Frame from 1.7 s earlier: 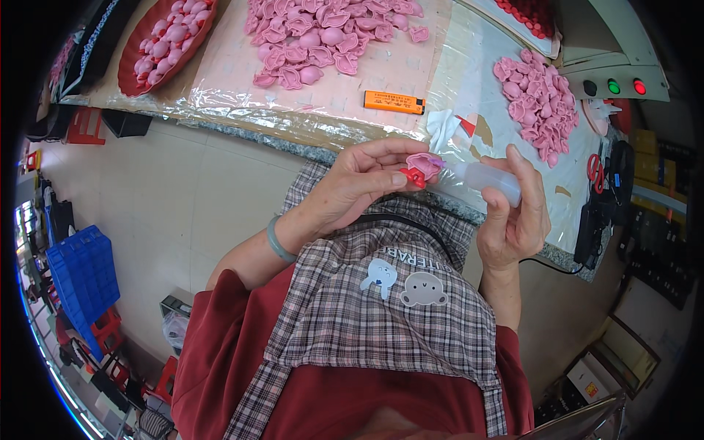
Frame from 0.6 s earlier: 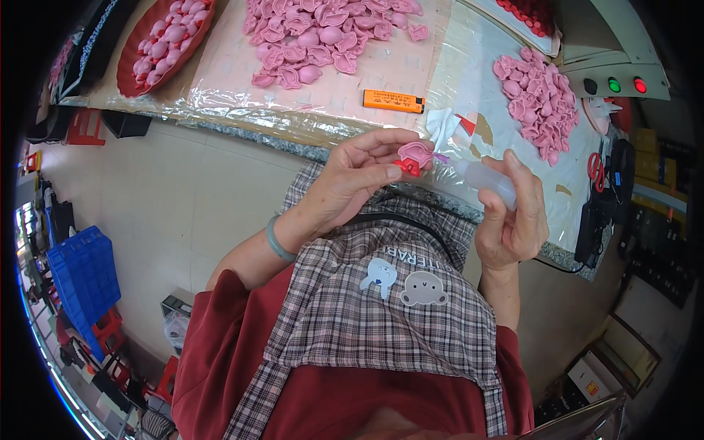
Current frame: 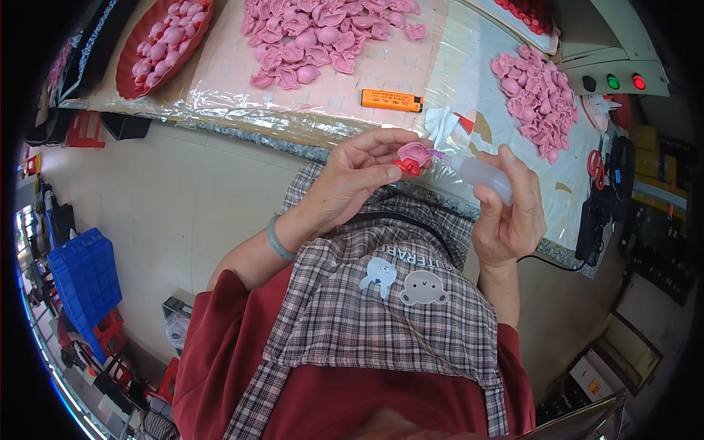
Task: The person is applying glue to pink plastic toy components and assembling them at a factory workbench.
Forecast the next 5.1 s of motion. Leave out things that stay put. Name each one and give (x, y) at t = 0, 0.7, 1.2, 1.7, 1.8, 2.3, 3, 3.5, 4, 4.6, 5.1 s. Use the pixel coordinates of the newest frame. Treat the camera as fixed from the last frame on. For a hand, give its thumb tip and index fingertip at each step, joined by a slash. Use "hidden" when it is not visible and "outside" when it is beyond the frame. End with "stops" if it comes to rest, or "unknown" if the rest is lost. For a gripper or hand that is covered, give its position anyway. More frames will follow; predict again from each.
left hand: (400, 168)/(414, 134) (396, 162)/(409, 126) (394, 159)/(406, 124) (394, 160)/(407, 126) (394, 159)/(407, 125) (393, 157)/(405, 123) (395, 163)/(408, 127) (398, 163)/(409, 129) (394, 157)/(406, 125) (397, 161)/(412, 129) (396, 161)/(412, 129)
right hand: (475, 183)/(507, 146) (479, 177)/(508, 142) (476, 177)/(508, 145) (478, 176)/(506, 142) (475, 176)/(505, 144) (474, 180)/(501, 147) (470, 176)/(498, 143) (478, 173)/(503, 140) (466, 179)/(492, 143) (476, 176)/(498, 141) (480, 176)/(500, 141)

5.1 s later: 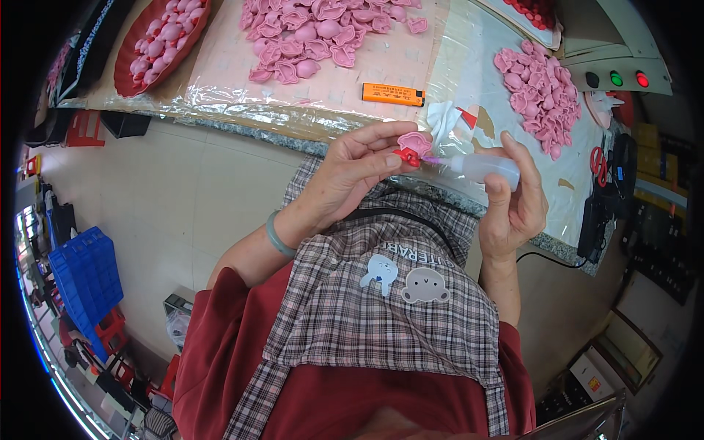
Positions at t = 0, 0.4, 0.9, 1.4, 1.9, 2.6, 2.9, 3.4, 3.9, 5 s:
translucent glue bottle with purple nozzle: (484, 168) (489, 156) (477, 151) (478, 151) (479, 152) (492, 156) (491, 158) (487, 159) (482, 160) (408, 58)
pink toy shell with red feet: (412, 147) (413, 149) (414, 148) (412, 148) (410, 146) (406, 143) (402, 141) (398, 145) (398, 148) (396, 156)
left hand: (398, 156)/(414, 123) (397, 155)/(414, 126) (399, 155)/(417, 125) (398, 154)/(415, 123) (396, 153)/(414, 121) (390, 151)/(407, 120) (383, 141)/(406, 119) (379, 140)/(405, 123) (380, 140)/(407, 126) (381, 148)/(407, 137)
right hand: (484, 171)/(503, 135) (502, 158)/(510, 124) (489, 154)/(493, 125) unknown

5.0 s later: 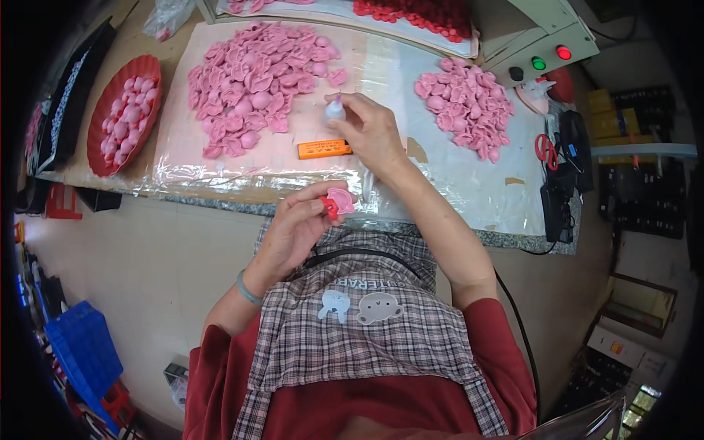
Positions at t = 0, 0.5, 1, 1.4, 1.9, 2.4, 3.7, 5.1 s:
pink toy shell with red feet: (338, 202) (347, 202) (347, 202) (346, 202) (353, 202) (363, 205) (367, 217) (364, 207)
pink rounded toy half-shell: hidden (459, 126) (451, 159) (449, 167) (449, 168) (417, 188) (373, 213) (374, 207)
left hand: (322, 199)/(346, 183) (330, 200)/(352, 184) (330, 200)/(352, 184) (329, 200)/(350, 184) (338, 204)/(354, 181) (350, 208)/(366, 184) (363, 222)/(368, 198) (354, 216)/(358, 196)
right hand: (339, 122)/(340, 99) (452, 124)/(462, 117) (464, 157)/(458, 149) (469, 170)/(466, 159) (452, 171)/(454, 157) (421, 200)/(420, 175) (380, 221)/(375, 204) (378, 219)/(373, 195)

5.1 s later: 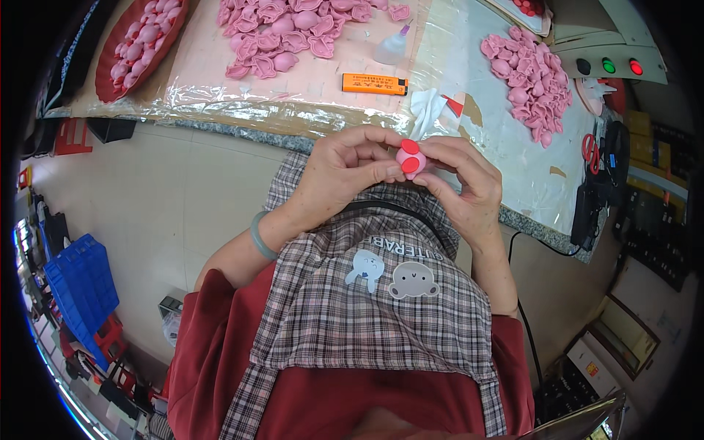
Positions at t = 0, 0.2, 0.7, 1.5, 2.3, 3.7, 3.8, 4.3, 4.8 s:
pink toy shell with red feet: (408, 158) (409, 160) (409, 173) (408, 199) (404, 204) (402, 171) stops
pink rounded toy half-shell: (420, 161) (421, 164) (419, 174) (419, 197) (415, 201) (410, 167) (410, 166) hidden hidden
left hand: (396, 167)/(404, 145) (399, 173)/(404, 148) (396, 184)/(402, 160) (399, 206)/(410, 180) (396, 211)/(405, 185) (392, 178)/(391, 160) (392, 177)/(392, 160) (387, 172)/(391, 157) (388, 171)/(393, 157)
right hand: (421, 175)/(421, 147) (418, 178)/(422, 150) (414, 189)/(418, 159) (415, 200)/(422, 177) (412, 204)/(415, 184) (401, 177)/(403, 145) (399, 175)/(403, 145) stops

